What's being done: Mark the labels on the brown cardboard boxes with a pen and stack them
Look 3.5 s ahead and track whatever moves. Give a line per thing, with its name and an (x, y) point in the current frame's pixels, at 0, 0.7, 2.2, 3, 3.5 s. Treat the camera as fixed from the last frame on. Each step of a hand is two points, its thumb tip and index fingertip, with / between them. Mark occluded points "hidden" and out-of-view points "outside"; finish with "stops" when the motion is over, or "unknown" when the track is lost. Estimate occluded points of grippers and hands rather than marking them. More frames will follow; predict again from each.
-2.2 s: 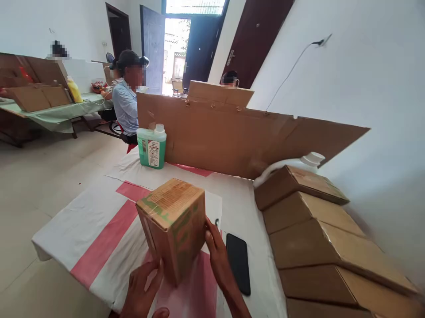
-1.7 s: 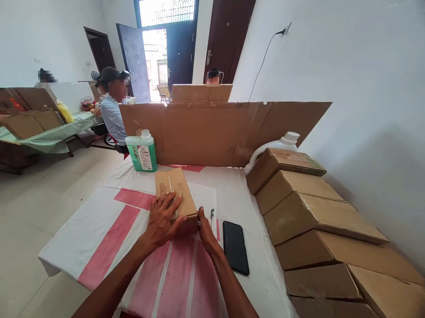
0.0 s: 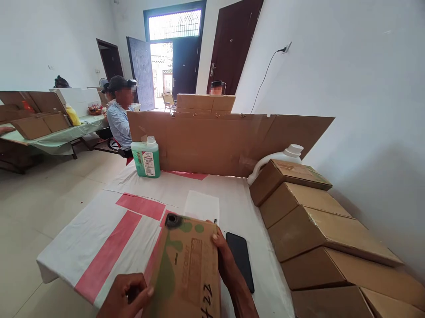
brown cardboard box with green coconut print: (186, 269) (193, 288) (194, 280) (190, 299) (192, 288)
pen with black grip: (215, 225) (215, 225) (215, 224) (207, 227) (223, 210)
left hand: (152, 281)/(138, 300) (181, 237)/(184, 240) (186, 237)/(186, 236) (187, 249)/(187, 233) (186, 246)/(186, 236)
right hand: (218, 234)/(207, 223) (203, 243)/(208, 229) (214, 220)/(218, 224) (206, 224)/(205, 229) (221, 205)/(222, 210)

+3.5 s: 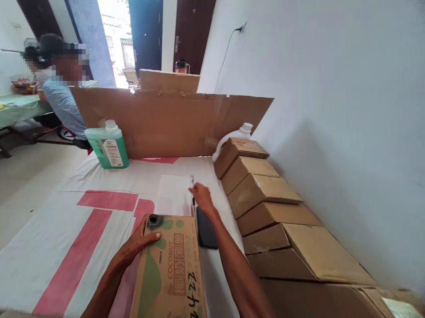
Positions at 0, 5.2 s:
brown cardboard box with green coconut print: (169, 268) (140, 274)
pen with black grip: (193, 190) (185, 206)
left hand: (160, 232)/(160, 222) (98, 274)/(111, 252)
right hand: (191, 185)/(192, 189) (180, 284)/(175, 251)

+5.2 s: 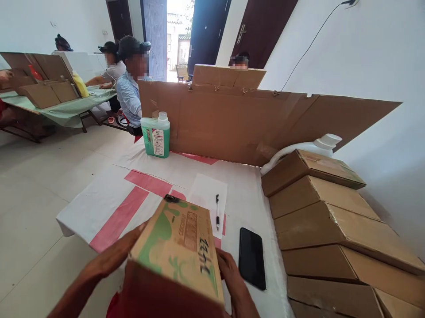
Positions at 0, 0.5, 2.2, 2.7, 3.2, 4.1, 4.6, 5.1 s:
brown cardboard box with green coconut print: (178, 254) (154, 206) (147, 145) stops
narrow brown cardboard box with white label: hidden hidden outside outside (191, 218) (205, 228) (218, 239) (194, 276)
left hand: (138, 238)/(147, 225) (120, 217)/(129, 207) unknown
right hand: (208, 282)/(205, 250) (174, 233)/(183, 211) unknown

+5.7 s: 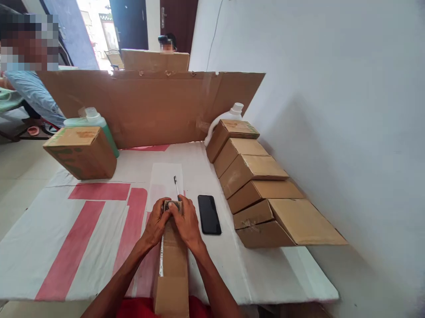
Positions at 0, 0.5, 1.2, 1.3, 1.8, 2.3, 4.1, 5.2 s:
pen with black grip: (176, 185) (176, 185) (200, 186) (192, 194) (200, 185) (186, 192) stops
black smartphone: (209, 214) (209, 214) (209, 214) (209, 214) (209, 214) (209, 214) (170, 220) (207, 214)
left hand: (169, 209)/(171, 204) (164, 207)/(167, 205) (171, 222)/(166, 202) stops
right hand: (175, 207)/(176, 200) (178, 196)/(175, 195) (191, 185)/(189, 192) (185, 191)/(185, 195) (189, 183)/(192, 190) (192, 200)/(199, 199) (178, 211)/(162, 212) (214, 205)/(203, 214)

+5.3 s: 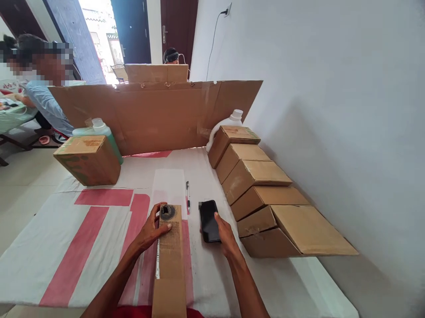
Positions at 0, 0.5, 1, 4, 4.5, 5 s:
narrow brown cardboard box with white label: (170, 262) (171, 256) (137, 224) (89, 177) stops
taped brown cardboard box with torn corner: (292, 231) (292, 231) (292, 231) (292, 231) (292, 231) (316, 259)
left hand: (171, 224)/(167, 205) (155, 265)/(156, 238) (123, 221)/(133, 212) unknown
right hand: (215, 210)/(208, 220) (189, 251)/(188, 227) (143, 241)/(146, 241) (190, 249)/(184, 237) (400, 283)/(342, 249) (333, 290)/(308, 268)

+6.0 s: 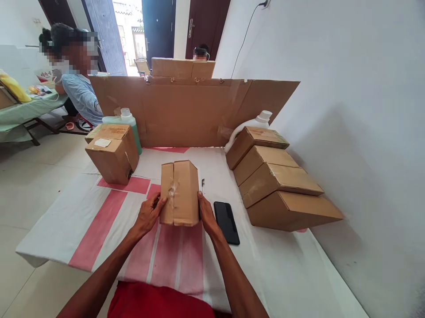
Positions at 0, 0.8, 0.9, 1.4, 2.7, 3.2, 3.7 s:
taped brown cardboard box with torn corner: (180, 193) (183, 205) (179, 203) (168, 229) (173, 237) (174, 230) (175, 234)
pen with black grip: (203, 186) (203, 186) (203, 186) (203, 186) hidden (240, 185) (223, 207)
left hand: (166, 199)/(167, 197) (163, 200)/(165, 180) (164, 194)/(164, 179) (175, 201)/(174, 183) (176, 204)/(177, 198) (174, 198)/(179, 194) (171, 198)/(180, 196)
right hand: (200, 193)/(192, 192) (201, 202)/(187, 201) (201, 206)/(186, 211) (188, 215)/(186, 196) unknown

